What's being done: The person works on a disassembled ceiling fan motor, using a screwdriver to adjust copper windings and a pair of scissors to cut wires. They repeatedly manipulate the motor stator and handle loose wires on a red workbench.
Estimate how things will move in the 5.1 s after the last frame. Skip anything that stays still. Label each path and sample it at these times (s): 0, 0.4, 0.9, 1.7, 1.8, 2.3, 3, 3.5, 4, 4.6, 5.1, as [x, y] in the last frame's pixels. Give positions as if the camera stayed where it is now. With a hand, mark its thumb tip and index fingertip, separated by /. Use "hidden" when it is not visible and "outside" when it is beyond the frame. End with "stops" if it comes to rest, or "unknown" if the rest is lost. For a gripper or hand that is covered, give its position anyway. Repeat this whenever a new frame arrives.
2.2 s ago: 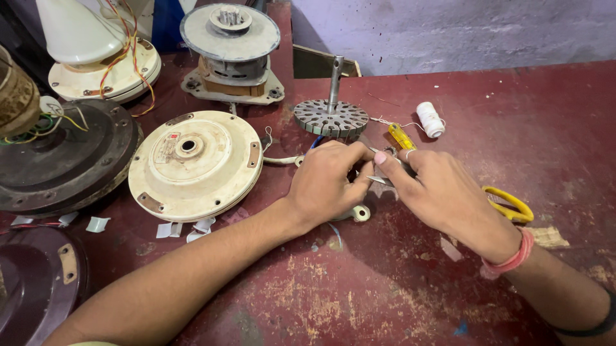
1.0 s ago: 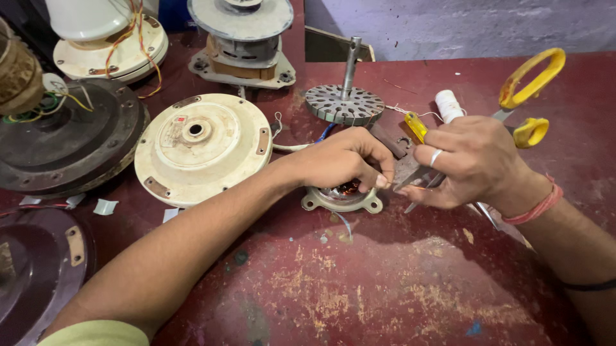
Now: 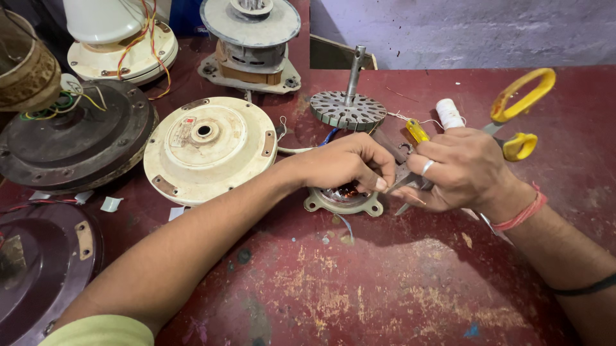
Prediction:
yellow-handled scissors: [486, 139] [518, 127] [548, 169] [479, 178] [504, 177] [522, 119] [486, 77] [477, 78] [479, 124] [480, 176] [497, 173]
motor stator with copper windings: [344, 193] [342, 193] [353, 191] [351, 191] [352, 192] [343, 189] [337, 189] [336, 188] [343, 189] [332, 172] [338, 173]
left hand: [383, 188]/[379, 193] [384, 185]/[381, 189] [390, 152]/[385, 151] [382, 144]/[382, 141] [383, 147]/[381, 143] [383, 172]/[379, 177] [374, 178]/[376, 182] [371, 178]/[377, 181] [384, 149]/[382, 149] [374, 146]/[372, 138] [381, 145]/[378, 142]
right hand: [391, 192]/[422, 171] [421, 192]/[464, 174] [461, 138]/[488, 163] [400, 140]/[423, 169] [412, 126]/[441, 167] [422, 169]/[465, 148] [400, 176]/[436, 131] [402, 178]/[433, 144] [478, 109]/[497, 138] [390, 131]/[420, 165] [406, 114]/[430, 162]

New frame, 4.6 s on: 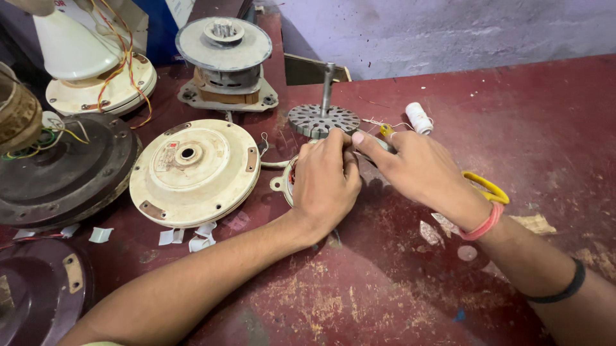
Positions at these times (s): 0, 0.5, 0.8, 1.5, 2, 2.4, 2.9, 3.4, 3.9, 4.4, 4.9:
yellow-handled scissors: [448, 173] [462, 168] [470, 165] [492, 158] [490, 161] [476, 162] [444, 170] [444, 171] [473, 149] [439, 172] [502, 173]
motor stator with copper windings: [313, 183] [318, 182] [324, 186] [332, 185] [331, 180] [327, 190] [329, 188] [332, 201] [330, 192] stops
left hand: [349, 155]/[347, 147] [355, 152]/[353, 150] [356, 149]/[351, 146] [340, 188]/[337, 143] [326, 147]/[340, 154] [357, 163]/[359, 179] [350, 147]/[337, 162] [354, 168]/[377, 174] [374, 182]/[371, 172] [375, 177]/[376, 171] [372, 167]/[375, 165]
right hand: [362, 139]/[394, 168] [375, 123]/[403, 164] [482, 78]/[487, 127] [442, 115]/[465, 154] [425, 131]/[440, 151] [409, 156]/[417, 150] [393, 170]/[392, 147] [397, 154]/[400, 150] [418, 159]/[437, 153] [387, 157]/[402, 173] [515, 85]/[489, 130]

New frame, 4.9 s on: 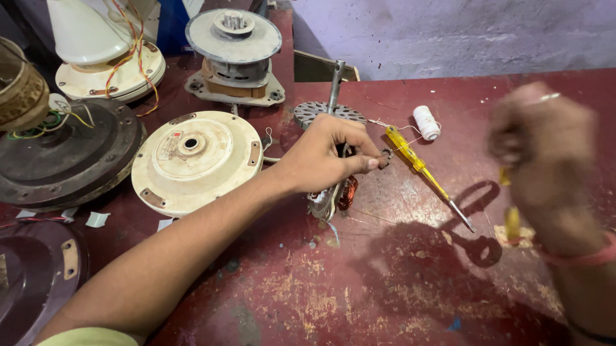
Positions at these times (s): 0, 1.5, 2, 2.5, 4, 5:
yellow-handled scissors: [510, 178] [445, 172] [453, 169] [459, 171] [471, 145] [430, 175]
motor stator with copper windings: [333, 189] [324, 205] [323, 209] [326, 188] [330, 171] [335, 205]
left hand: [375, 165]/[379, 164] [368, 184]/[356, 194] [367, 184]/[350, 196] [373, 164]/[361, 169] [349, 170]/[362, 152] [370, 167]/[362, 145]
right hand: [530, 86]/[499, 133] [384, 187]/[413, 179] [414, 173]/[428, 188] [406, 168]/[433, 187] [449, 124]/[461, 158] [384, 177]/[407, 183]

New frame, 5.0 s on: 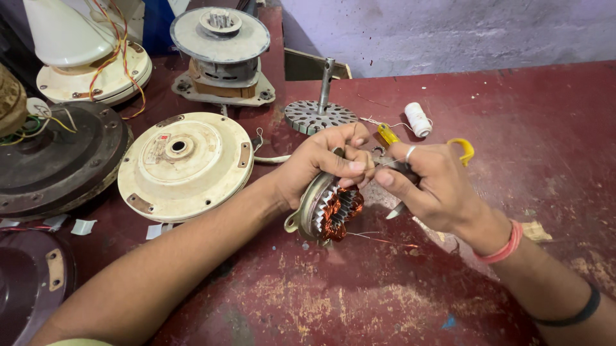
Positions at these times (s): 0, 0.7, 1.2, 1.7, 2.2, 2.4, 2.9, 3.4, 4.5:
yellow-handled scissors: [424, 173] [467, 152] [420, 178] [460, 146] [435, 187] [448, 182] [484, 154] [465, 151] [429, 183]
motor stator with copper windings: [329, 205] [328, 202] [332, 206] [338, 167] [330, 176] [328, 177] [339, 175] [332, 183] [337, 215]
left hand: [363, 166]/[355, 145] [355, 166]/[348, 141] [361, 169]/[353, 145] [363, 156]/[349, 146] [364, 175]/[366, 166] [362, 176]/[354, 172] [362, 170]/[360, 152] [351, 155]/[348, 155] [365, 166]/[361, 194]
right hand: [378, 175]/[401, 181] [447, 132]/[462, 155] [383, 171]/[381, 184] [425, 134]/[449, 165] [376, 159]/[399, 185] [390, 152]/[409, 188] [479, 90]/[480, 144] [430, 133]/[456, 162] [395, 163]/[404, 186]

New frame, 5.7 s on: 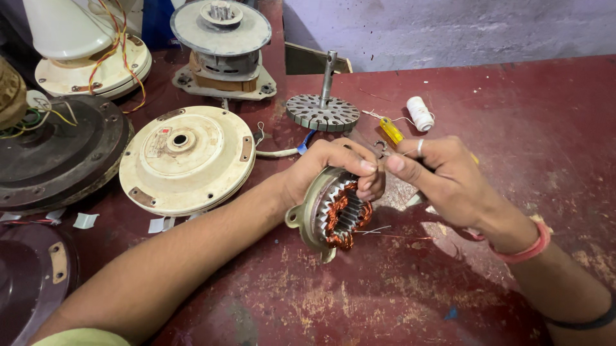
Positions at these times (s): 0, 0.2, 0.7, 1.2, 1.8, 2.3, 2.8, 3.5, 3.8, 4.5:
yellow-handled scissors: [435, 178] [454, 168] [461, 153] [446, 176] [453, 158] [461, 155] [449, 173] [450, 156] [449, 169] [481, 142]
motor stator with copper windings: [334, 209] [334, 206] [344, 169] [346, 177] [344, 178] [345, 180] [347, 182] [345, 182] [347, 184] [350, 167]
left hand: [367, 168]/[360, 187] [365, 166]/[357, 185] [368, 146]/[358, 153] [373, 171]/[364, 169] [366, 150]/[360, 153] [372, 161]/[364, 161] [373, 169]/[366, 170] [373, 169]/[365, 167] [375, 173]/[367, 168] [357, 140]/[351, 143]
right hand: [396, 160]/[399, 183] [437, 135]/[454, 169] [421, 145]/[442, 170] [389, 155]/[410, 182] [402, 150]/[423, 169] [392, 149]/[431, 165] [383, 157]/[405, 174] [391, 157]/[421, 167] [391, 160]/[420, 180] [459, 113]/[477, 157]

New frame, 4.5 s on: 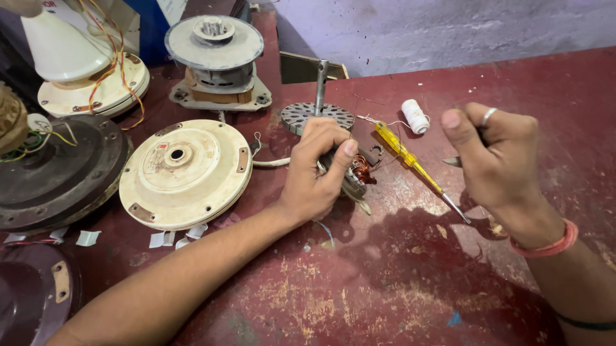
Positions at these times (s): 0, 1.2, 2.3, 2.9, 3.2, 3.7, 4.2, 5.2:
yellow-handled scissors: [476, 144] [456, 159] [458, 163] [482, 151] [462, 154] [478, 175] [483, 177] [488, 167]
motor stator with copper windings: [348, 173] [378, 190] [377, 191] [372, 179] [375, 186] stops
left hand: [354, 147]/[349, 149] [387, 199]/[387, 168] [388, 181]/[387, 175] [367, 154]/[365, 148] [376, 154]/[377, 154] [384, 163]/[390, 160] [386, 166]/[392, 164] [383, 165]/[385, 170]
right hand: [453, 117]/[474, 159] [417, 143]/[418, 161] [409, 167]/[416, 166] [433, 133]/[431, 134] [421, 145]/[435, 139] [406, 156]/[409, 149] [391, 163]/[392, 149] [395, 171]/[395, 152]

